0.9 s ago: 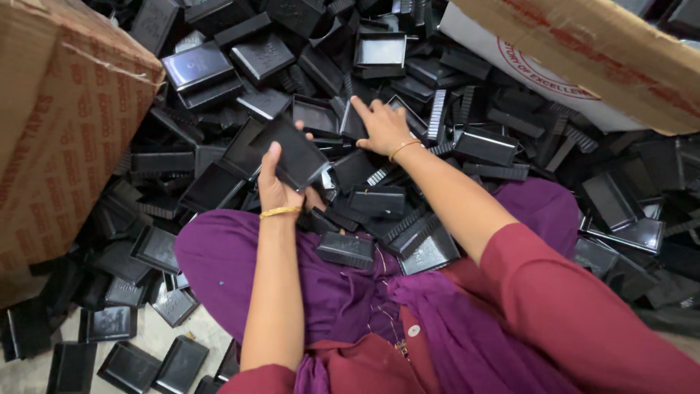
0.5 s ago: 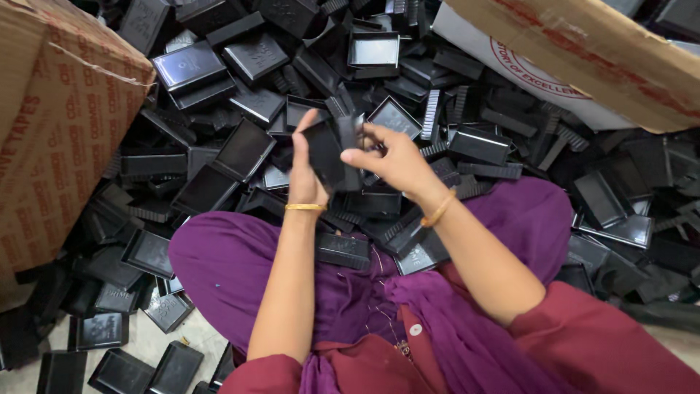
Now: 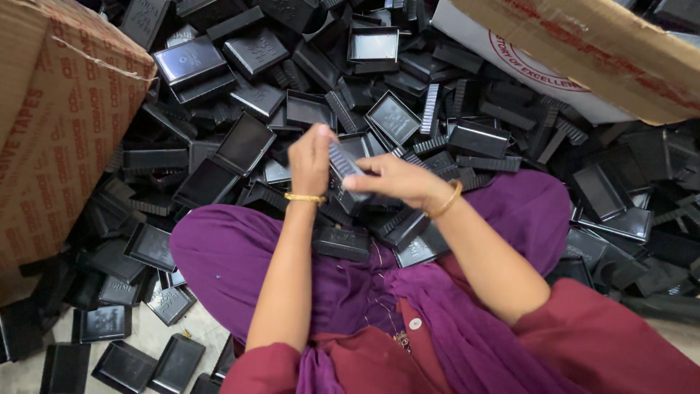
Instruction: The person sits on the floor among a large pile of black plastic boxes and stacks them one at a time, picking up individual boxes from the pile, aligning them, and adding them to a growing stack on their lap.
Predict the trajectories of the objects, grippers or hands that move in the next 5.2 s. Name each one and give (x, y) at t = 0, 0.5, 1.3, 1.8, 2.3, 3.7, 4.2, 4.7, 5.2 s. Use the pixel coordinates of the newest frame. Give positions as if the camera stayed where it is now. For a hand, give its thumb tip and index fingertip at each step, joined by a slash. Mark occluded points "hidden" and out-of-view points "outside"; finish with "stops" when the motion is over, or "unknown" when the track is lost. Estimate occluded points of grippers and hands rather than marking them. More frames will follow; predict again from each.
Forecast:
black plastic box half: (342, 177) (488, 27) hidden hidden hidden hidden hidden hidden hidden
black plastic box half with ribbed side: (347, 171) (485, 23) hidden hidden hidden hidden hidden hidden hidden
black plastic box half: (359, 147) (350, 156) (301, 148) (295, 170) (331, 186) hidden hidden hidden hidden
black plastic box half with ribbed side: hidden hidden (348, 170) (342, 160) (339, 183) hidden hidden hidden hidden
black plastic box half: hidden hidden hidden hidden hidden (354, 134) (447, 167) (509, 211) (503, 222)
black plastic box half with ribbed side: hidden hidden hidden hidden hidden (615, 208) (583, 201) (573, 239) (560, 240)
left hand: (323, 128)/(336, 143) (351, 163)/(336, 151) (294, 172)/(259, 125) (261, 143)/(289, 130) (310, 145)/(334, 149) (345, 151)/(361, 103) (416, 117)/(453, 128) (505, 157)/(531, 173) (509, 175)/(532, 186)
right hand: (346, 184)/(343, 180) (482, 46)/(462, 45) (360, 158)/(344, 142) (339, 157)/(337, 130) (337, 177)/(331, 175) (416, 202)/(426, 166) (589, 256)/(586, 219) (562, 263)/(583, 228) (513, 259)/(546, 243)

